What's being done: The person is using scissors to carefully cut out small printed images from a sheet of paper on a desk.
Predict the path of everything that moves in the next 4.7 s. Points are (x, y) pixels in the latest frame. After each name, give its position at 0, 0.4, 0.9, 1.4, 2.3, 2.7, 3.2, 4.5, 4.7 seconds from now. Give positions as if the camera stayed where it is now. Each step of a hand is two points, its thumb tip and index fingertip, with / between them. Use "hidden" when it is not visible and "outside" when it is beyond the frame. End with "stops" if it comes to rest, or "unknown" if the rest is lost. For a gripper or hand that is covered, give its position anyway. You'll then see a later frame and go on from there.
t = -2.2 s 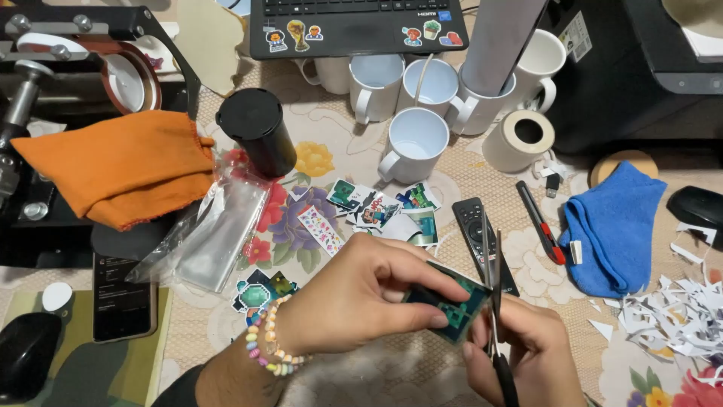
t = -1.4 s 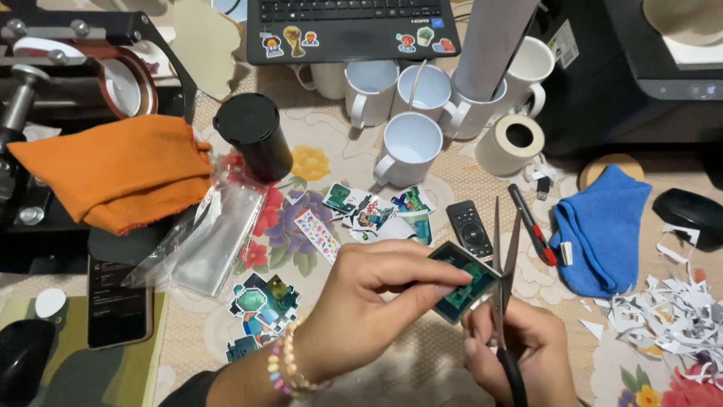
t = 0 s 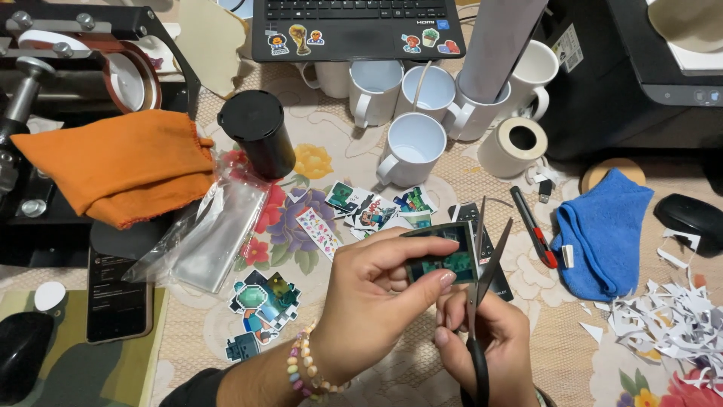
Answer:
black-handled scissors: (472, 308) (470, 307) (461, 312) (459, 312) (457, 306) (466, 307) (468, 306) (478, 302) (480, 300)
dark green rectangular sticker: (441, 256) (438, 256) (432, 257) (430, 257) (429, 254) (439, 268) (440, 269) (451, 283) (453, 286)
left hand: (452, 275)/(453, 244) (448, 276)/(453, 247) (439, 276)/(450, 250) (437, 276)/(447, 252) (437, 273)/(446, 250) (445, 286)/(456, 261) (446, 287)/(457, 260) (455, 305)/(468, 276) (455, 310)/(469, 282)
right hand: (436, 329)/(456, 332) (434, 329)/(456, 335) (428, 335)/(450, 341) (427, 336)/(448, 342) (425, 335)/(446, 341) (429, 329)/(450, 338) (430, 328)/(452, 336) (440, 323)/(440, 294) (441, 322)/(443, 290)

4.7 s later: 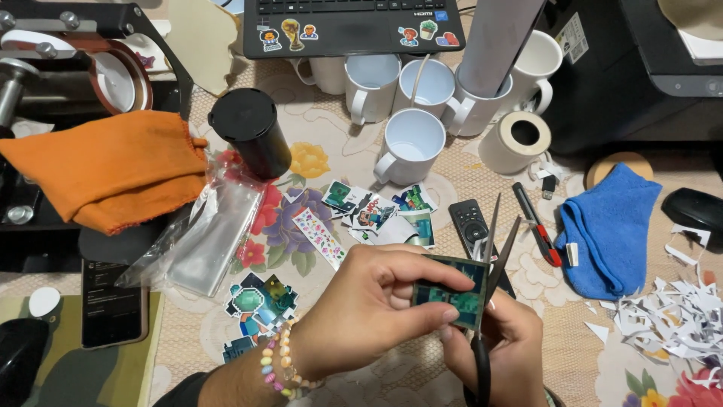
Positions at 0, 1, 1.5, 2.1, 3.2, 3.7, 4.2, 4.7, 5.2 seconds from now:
black-handled scissors: (482, 302) (505, 292) (506, 291) (502, 302) (497, 353) (542, 335) (570, 277) (584, 250) (509, 278)
dark green rectangular sticker: (453, 291) (472, 289) (474, 290) (472, 295) (449, 323) (445, 323) (487, 255) (489, 257) (444, 293)
L-shaped white paper trimming: hidden hidden hidden hidden (494, 274) (463, 286) (426, 300) (426, 300) hidden
left hand: (456, 316)/(470, 286) (470, 305)/(470, 281) (471, 309)/(470, 282) (465, 309)/(467, 287) (438, 331)/(451, 321) (436, 333)/(450, 320) (452, 307)/(482, 247) (439, 323)/(483, 263) (444, 300)/(424, 245)
right hand: (442, 325)/(444, 292) (462, 317)/(461, 292) (462, 316)/(462, 287) (461, 330)/(460, 309) (491, 383)/(509, 397) (502, 367)/(530, 374) (502, 288)/(532, 302) (512, 264)/(542, 279) (462, 308)/(500, 311)

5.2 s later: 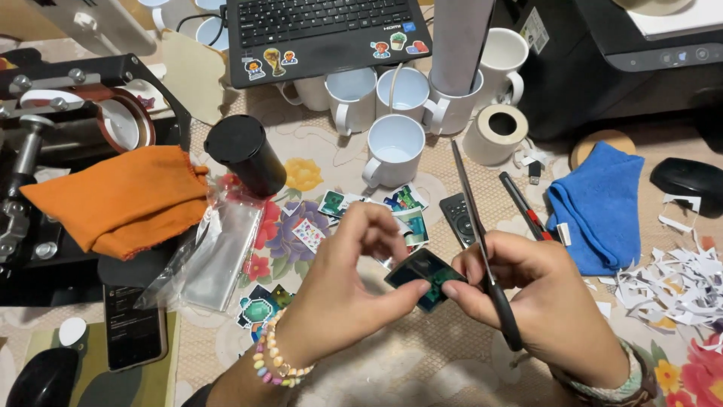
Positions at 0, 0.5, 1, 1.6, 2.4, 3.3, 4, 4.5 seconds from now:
black-handled scissors: (485, 258) (500, 241) (443, 278) (433, 287) (434, 284) (481, 266) (415, 293) (476, 274)
dark green rectangular sticker: (425, 278) (418, 275) (380, 273) (383, 278) (388, 275) (391, 267) (355, 242) (371, 247)
left hand: (424, 285)/(398, 235) (433, 285)/(422, 281) (397, 252)/(406, 256) (402, 255)/(403, 265) (407, 254)/(406, 262) (412, 252)/(399, 276) (384, 238)/(341, 270) (398, 243)/(371, 272)
right hand: (445, 292)/(479, 290) (444, 269)/(481, 274) (404, 309)/(430, 312) (403, 314)/(411, 312) (403, 312)/(407, 304) (425, 290)/(458, 297) (374, 324)/(402, 324) (424, 294)/(450, 299)

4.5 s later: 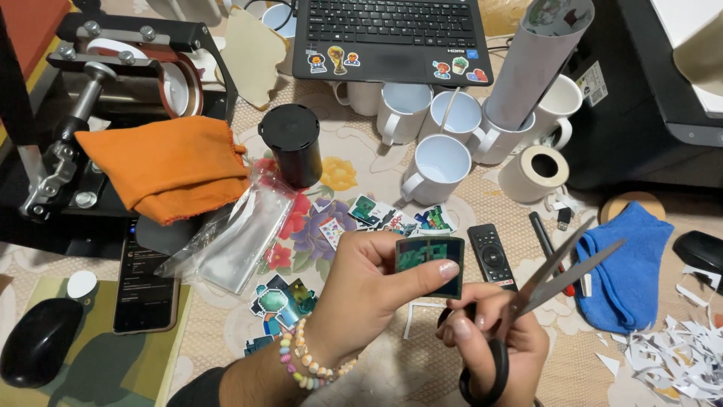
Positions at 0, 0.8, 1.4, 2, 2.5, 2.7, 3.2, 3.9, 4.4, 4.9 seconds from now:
black-handled scissors: (514, 311) (396, 382) (329, 373) (292, 329) (231, 298) (300, 323) (286, 330) (284, 327) (286, 327) (298, 335)
dark green rectangular sticker: (430, 267) (297, 296) (284, 295) stops
L-shaped white paper trimming: (412, 308) (412, 308) (412, 308) (416, 300) (701, 311) hidden hidden hidden hidden hidden
left hand: (453, 268)/(422, 291) (298, 321)/(292, 263) (318, 341)/(331, 359) (287, 300)/(292, 325) (227, 315)/(240, 330) (290, 305)/(300, 325) (280, 303)/(285, 326) (280, 302)/(284, 325) (283, 301)/(285, 324) (295, 300)/(301, 325)
right hand: (457, 320)/(482, 330) outside/(400, 378) outside/(346, 389) (414, 339)/(412, 331) (677, 337)/(710, 317) (542, 335)/(552, 321) (419, 322)/(429, 311) (455, 310)/(458, 310) (457, 305)/(462, 304) (535, 356)/(533, 332)

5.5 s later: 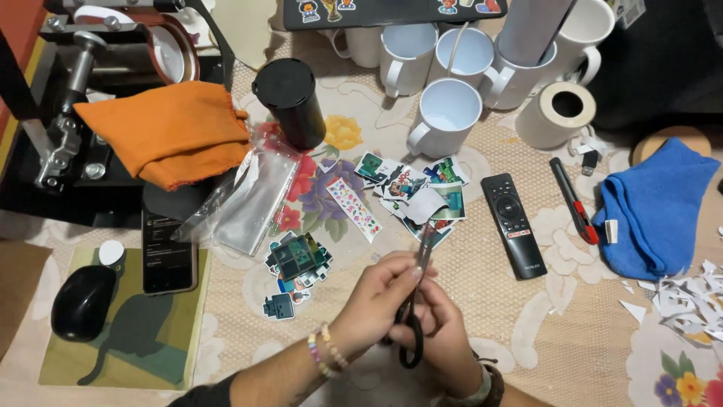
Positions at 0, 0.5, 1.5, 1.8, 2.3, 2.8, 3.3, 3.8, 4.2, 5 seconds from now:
black-handled scissors: (416, 288) (464, 285) (467, 280) (466, 279) (467, 284) (459, 288) (478, 271) (436, 241) (444, 226) (475, 258)
teal and pink sticker with white border: (435, 231) (433, 229) (417, 276) (415, 276) (415, 281) (409, 288) (425, 261) (391, 241) (410, 230) (429, 258)
left hand: (418, 268)/(435, 272) (429, 249)/(427, 242) (328, 328)/(325, 326) (197, 308)/(160, 282) (370, 332)/(358, 300) (394, 284)/(414, 276) (394, 288)/(397, 256) (622, 288)/(657, 272) (717, 265)/outside (422, 285)/(375, 221)
right hand: (391, 332)/(402, 274) (431, 291)/(452, 287) (441, 283)/(457, 281) (442, 282)/(455, 279) (440, 288)/(455, 282) (430, 295)/(446, 288) (450, 271)/(467, 269) (469, 262)/(486, 262) (502, 274)/(518, 272) (445, 264)/(459, 261)

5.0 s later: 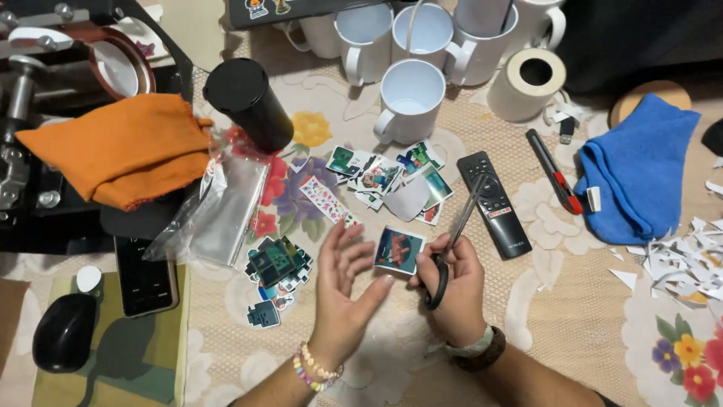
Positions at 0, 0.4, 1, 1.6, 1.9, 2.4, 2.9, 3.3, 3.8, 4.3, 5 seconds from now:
black-handled scissors: (450, 245) (439, 264) (434, 312) (438, 299) (436, 302) (434, 301) (435, 298) (435, 297) (437, 297) (440, 300) (445, 301)
teal and pink sticker with white border: (400, 251) (387, 273) (392, 248) (389, 237) (390, 240) (391, 238) (391, 238) (391, 238) (390, 239) (398, 250) (403, 254)
left hand: (391, 279)/(341, 219) (399, 274)/(401, 286) (410, 243)/(401, 263) (412, 230)/(401, 263) (415, 235)/(402, 271) (416, 232)/(407, 269) (415, 232)/(397, 267) (413, 235)/(392, 263) (415, 234)/(397, 261) (421, 245)/(412, 266) (427, 252)/(403, 280)
right hand: (420, 255)/(434, 250) (408, 277)/(426, 266) (391, 346)/(424, 333) (390, 313)/(428, 324) (386, 312)/(425, 329) (385, 312)/(416, 323) (389, 311)/(413, 318) (390, 312)/(421, 326) (398, 312)/(429, 328) (398, 302)/(439, 332) (400, 302)/(440, 330)

